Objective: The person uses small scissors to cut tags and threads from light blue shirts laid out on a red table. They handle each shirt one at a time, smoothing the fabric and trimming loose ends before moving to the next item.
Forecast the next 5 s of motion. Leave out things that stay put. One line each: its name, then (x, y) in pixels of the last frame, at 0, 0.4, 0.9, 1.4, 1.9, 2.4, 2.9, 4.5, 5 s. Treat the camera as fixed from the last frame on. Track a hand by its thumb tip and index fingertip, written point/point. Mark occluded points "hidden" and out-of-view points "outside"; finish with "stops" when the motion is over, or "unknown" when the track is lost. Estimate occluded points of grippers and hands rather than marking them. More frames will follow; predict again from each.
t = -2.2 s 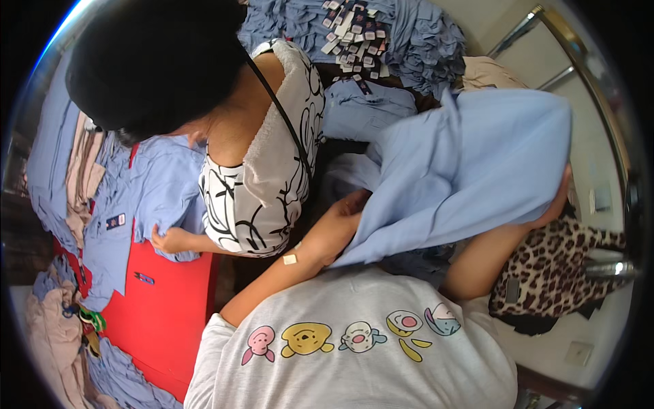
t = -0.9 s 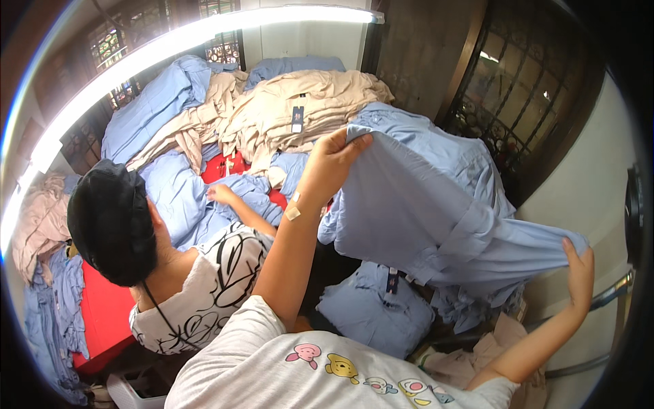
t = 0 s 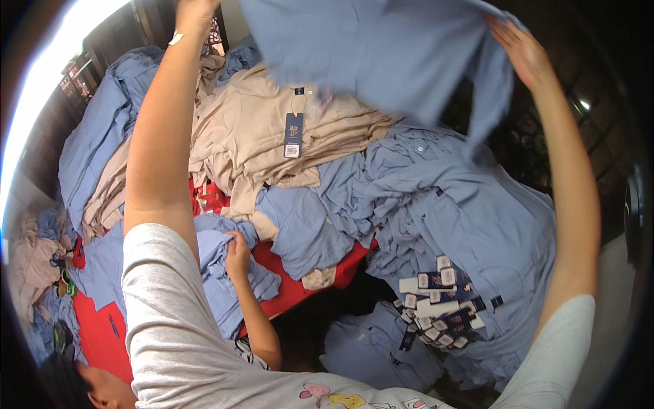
light blue shirt: (383, 51) (276, 43) (276, 43) hidden hidden hidden hidden hidden hidden
small thread scissors: (113, 326) (113, 326) (113, 326) (113, 326) (113, 326) (113, 326) (113, 326) (98, 374) hidden
light blue shirt with hang tag: (67, 341) (67, 341) (67, 341) (67, 341) (67, 341) (67, 341) (67, 341) (54, 346) (61, 376)
left hand: outside (221, 56)/(216, 58) (278, 77)/(282, 73) (427, 362)/(430, 365) outside outside outside unknown
right hand: (497, 18)/(485, 12) (381, 74)/(394, 70) outside unknown

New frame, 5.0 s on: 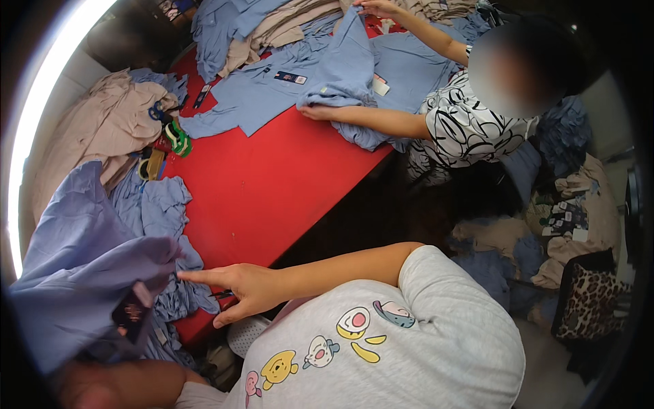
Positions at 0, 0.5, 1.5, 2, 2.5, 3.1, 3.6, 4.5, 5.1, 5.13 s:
small thread scissors: (223, 294) hidden hidden (282, 191) (259, 178) (262, 164) (273, 181) (249, 187) (231, 227) (231, 227)
light blue shirt with hang tag: (168, 261) (216, 305) (247, 243) (264, 241) (265, 240) (267, 240) (270, 237) (274, 239) (272, 251) (271, 251)
small white sticker: hidden hidden (251, 195) (251, 195) (251, 195) (251, 195) (251, 195) (244, 219) (240, 238) (240, 238)
right hand: (219, 319)/(187, 275) (311, 228)/(298, 226) (269, 176)/(258, 168) (288, 193)/(271, 177) (258, 181)/(259, 175) (257, 173)/(254, 168) (280, 180)/(263, 170) (247, 190)/(245, 186) (226, 228)/(224, 223) (226, 230)/(224, 225)

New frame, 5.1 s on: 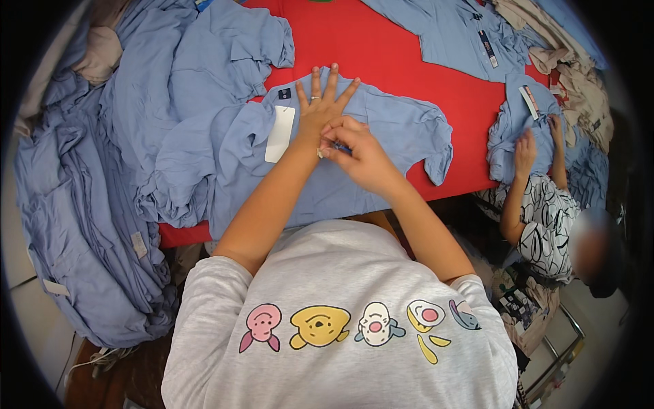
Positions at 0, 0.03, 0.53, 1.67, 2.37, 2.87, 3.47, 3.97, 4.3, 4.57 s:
small thread scissors: (340, 147) (338, 146) hidden hidden hidden hidden hidden hidden hidden (413, 128)
light blue shirt with hang tag: (327, 174) (328, 173) (334, 159) (282, 172) (288, 161) (291, 162) (297, 162) (298, 156) (290, 158) (301, 162)
left hand: (359, 123)/(358, 80) (361, 122)/(359, 79) (351, 117)/(351, 79) (200, 214)/(213, 202) (212, 192)/(217, 186) (310, 168)/(280, 139) (296, 171)/(266, 143) (327, 189)/(298, 146) (340, 198)/(322, 166) (345, 212)/(343, 204)
right hand: (331, 143)/(331, 135) (327, 144)/(328, 136) (399, 113)/(412, 103) (334, 131)/(340, 128) (368, 112)/(370, 107) (334, 130)/(309, 110) (354, 135)/(331, 116) (381, 199)/(360, 191) (415, 148)/(408, 128) (413, 132)/(414, 111)

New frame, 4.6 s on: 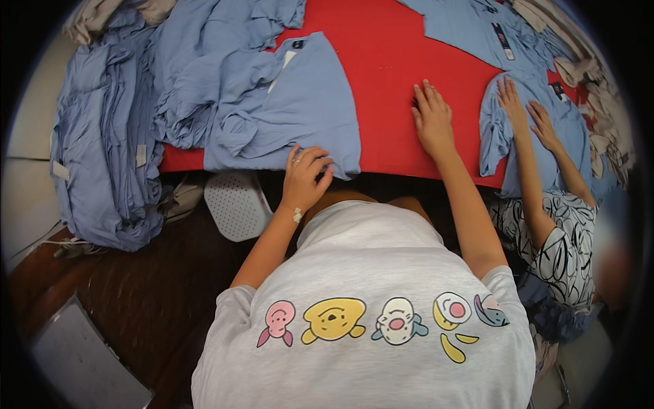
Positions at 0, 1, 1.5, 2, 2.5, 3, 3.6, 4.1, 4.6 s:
small thread scissors: (416, 103) (412, 101) (418, 102) (430, 102) (330, 141) (357, 132) hidden hidden hidden
light blue shirt with hang tag: (296, 112) (283, 109) (290, 116) (290, 116) (296, 114) (297, 115) (299, 118) (293, 117) (313, 114)
left hand: (329, 170)/(328, 161) (321, 151)/(310, 118) (266, 155)/(266, 150) (262, 140)/(272, 145) (324, 140)/(308, 103) (314, 142)/(306, 106) (244, 143)/(237, 117) (251, 137)/(251, 122) (233, 147)/(235, 136)
right hand: (416, 108)/(418, 85) (411, 106)/(420, 93) (417, 105)/(421, 94) (424, 103)/(426, 96) (343, 135)/(326, 113) (365, 134)/(353, 109) (334, 160)/(314, 145) (295, 157)/(293, 136) (486, 120)/(489, 119)

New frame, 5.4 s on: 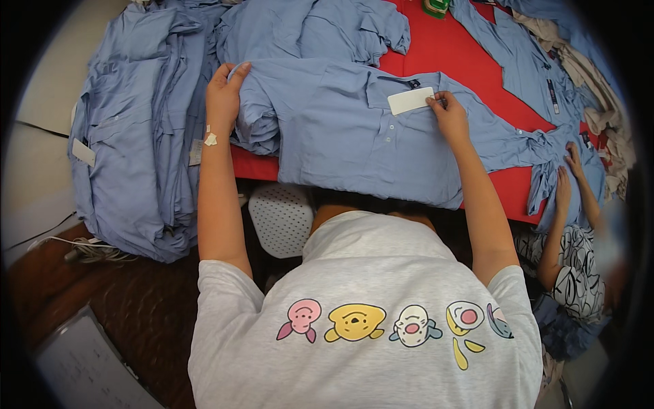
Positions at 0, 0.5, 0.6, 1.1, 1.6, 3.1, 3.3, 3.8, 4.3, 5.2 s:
small thread scissors: hidden (464, 145) (473, 153) (476, 164) (479, 175) (468, 162) (450, 158) (405, 97) (374, 71) (476, 74)
light blue shirt with hang tag: (368, 133) (416, 148) (407, 141) (413, 140) (413, 144) (413, 138) (411, 131) (381, 132) (385, 142) (415, 128)
left hand: (247, 64)/(247, 72) (396, 149)/(408, 118) (371, 125)/(381, 106) (373, 171)/(366, 123) (365, 163)/(361, 120) (372, 160)/(370, 134) (407, 190)/(411, 159) (253, 116)/(255, 137) (351, 96)/(338, 89) (397, 113)/(400, 119)
right hand: (430, 99)/(436, 98) (455, 136)/(447, 138) (467, 147)/(453, 149) (441, 175)/(445, 174) (473, 170)/(474, 173) (470, 168)/(469, 154) (445, 157)/(444, 166) (401, 101)/(396, 91) (363, 78)/(361, 71) (461, 75)/(455, 85)

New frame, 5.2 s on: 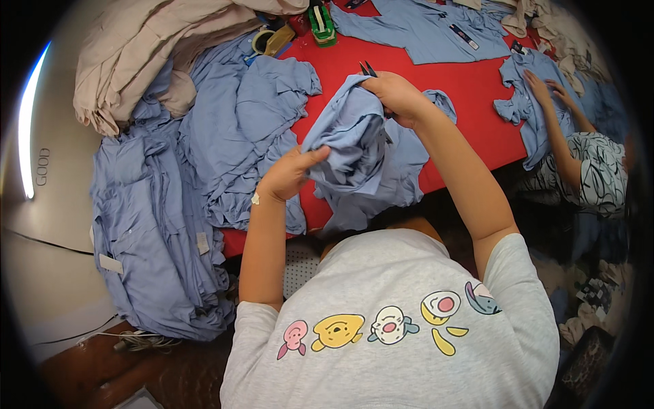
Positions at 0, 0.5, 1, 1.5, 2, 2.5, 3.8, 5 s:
small thread scissors: (369, 72) (366, 92) (382, 98) (409, 102) (385, 102) (349, 103) (443, 85) hidden
light blue shirt with hang tag: (358, 148) (346, 157) (353, 156) (334, 167) (338, 181) (348, 168) (383, 145) (476, 115)
left hand: (323, 147)/(336, 149) (277, 135)/(306, 121) (280, 132)/(308, 116) (244, 160)/(247, 145) (299, 207)/(285, 222) (330, 140)/(311, 113) (348, 149)/(350, 119) (257, 193)/(259, 176)
right hand: (358, 83)/(360, 94) (350, 107)/(345, 112) (363, 109)/(356, 112) (397, 106)/(395, 108) (301, 157)/(317, 147) (339, 111)/(336, 119) (439, 81)/(426, 76) (563, 45)/(547, 36)

